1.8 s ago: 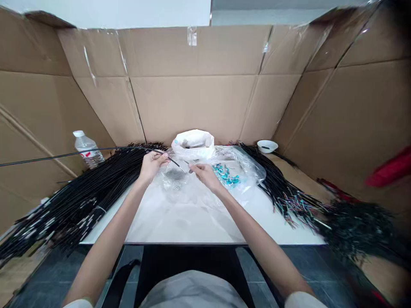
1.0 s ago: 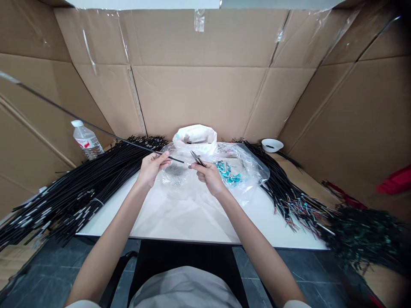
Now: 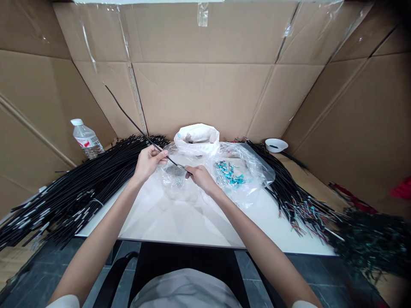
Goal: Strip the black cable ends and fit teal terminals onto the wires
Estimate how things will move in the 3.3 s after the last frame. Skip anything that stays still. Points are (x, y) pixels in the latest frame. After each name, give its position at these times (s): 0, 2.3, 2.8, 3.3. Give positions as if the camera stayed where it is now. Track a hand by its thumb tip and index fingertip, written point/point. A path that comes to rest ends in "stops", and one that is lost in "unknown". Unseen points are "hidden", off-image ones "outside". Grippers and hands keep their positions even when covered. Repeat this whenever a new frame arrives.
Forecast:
long black cable: (143, 133) (135, 152) (137, 151) (139, 147)
left hand: (173, 151)/(164, 153) (156, 153)/(150, 159) (156, 153)/(151, 160) (160, 150)/(154, 156)

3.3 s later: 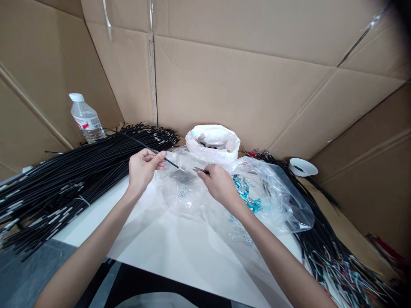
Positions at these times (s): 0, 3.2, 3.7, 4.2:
long black cable: (143, 145) (144, 143) (140, 142) (161, 140)
black thread snips: (202, 171) (204, 149) (204, 148) (211, 136)
right hand: (200, 171)/(203, 180) (197, 151)/(199, 161) (197, 149)/(199, 160) (205, 138)/(203, 152)

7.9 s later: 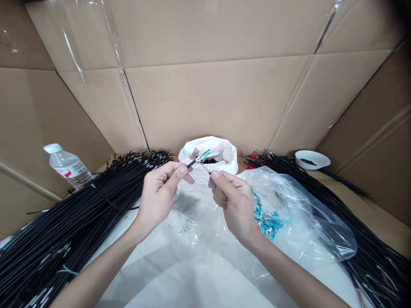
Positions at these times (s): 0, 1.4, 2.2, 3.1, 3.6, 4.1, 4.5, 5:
long black cable: (127, 210) (123, 211) (123, 210) (124, 214) (135, 215) (129, 221) (99, 228) (78, 239)
black thread snips: (211, 175) (210, 176) (211, 171) (219, 174) (227, 166) (226, 157) (201, 138) (192, 132)
left hand: (188, 165)/(192, 178) (189, 163)/(190, 179) (188, 167)/(189, 176) (187, 163)/(189, 177) (200, 177)/(201, 190) (194, 180)/(194, 175) (168, 166)/(172, 165) (166, 168)/(160, 166)
right hand: (213, 169)/(213, 190) (210, 171)/(211, 189) (212, 167)/(218, 185) (218, 165)/(217, 183) (209, 168)/(218, 177) (207, 160)/(219, 171) (182, 147)/(201, 164) (172, 142)/(192, 161)

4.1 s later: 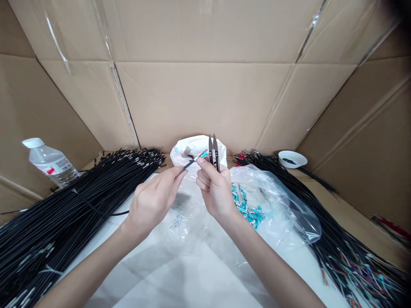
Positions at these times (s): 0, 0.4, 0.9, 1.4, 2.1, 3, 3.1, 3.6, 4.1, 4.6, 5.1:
long black cable: (119, 214) (89, 221) (66, 232) (66, 231) (81, 233) (99, 231) (100, 231) (103, 227) (100, 230) (98, 233) (96, 234)
black thread snips: (214, 154) (190, 136) (182, 130) (228, 152) (261, 188) (228, 176) (228, 174) (226, 174) (216, 175) (218, 168) (212, 170)
left hand: (184, 175)/(184, 171) (159, 161)/(163, 161) (157, 163)/(151, 162) (142, 156)/(144, 159) (171, 171)/(168, 175) (187, 191)/(181, 202) (187, 191)/(181, 202) (186, 187)/(179, 200) (182, 186)/(177, 202) (180, 186)/(175, 200) (181, 183)/(174, 196)
right hand: (196, 157)/(207, 167) (172, 144)/(190, 161) (163, 139)/(181, 157) (220, 159)/(226, 168) (254, 191)/(252, 191) (211, 174)/(212, 172) (211, 172)/(213, 172) (211, 173)/(211, 166) (208, 178)/(203, 169) (203, 172)/(211, 179) (198, 171)/(203, 179)

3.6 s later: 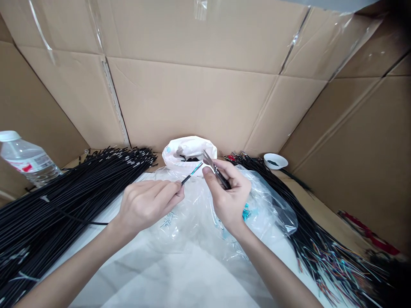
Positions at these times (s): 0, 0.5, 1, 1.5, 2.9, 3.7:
long black cable: (93, 223) (89, 227) (87, 230) (85, 230) (81, 180) (95, 173)
black thread snips: (217, 171) (206, 173) (207, 167) (201, 168) (202, 184) (205, 196)
right hand: (203, 170)/(203, 164) (200, 176)/(195, 167) (195, 169)/(203, 176) (191, 169)/(196, 177) (189, 193)/(195, 197) (196, 198)/(207, 210)

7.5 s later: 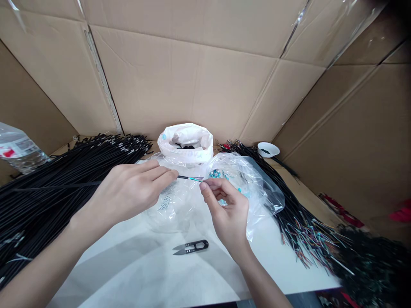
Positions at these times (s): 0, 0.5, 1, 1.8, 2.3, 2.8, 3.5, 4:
long black cable: (87, 184) (87, 192) (78, 209) (76, 207) (76, 203) (87, 199) (79, 199) (102, 188)
left hand: (157, 173)/(170, 177) (166, 175)/(176, 176) (166, 181)/(173, 181) (164, 180)/(173, 185) (165, 186)/(178, 185) (168, 185)/(181, 184) unknown
right hand: (203, 186)/(202, 189) (198, 179)/(195, 186) (198, 184)/(194, 191) (192, 183)/(194, 195) (194, 188)/(197, 198) (196, 185)/(197, 193) (195, 195)/(196, 199) (204, 189)/(206, 197)

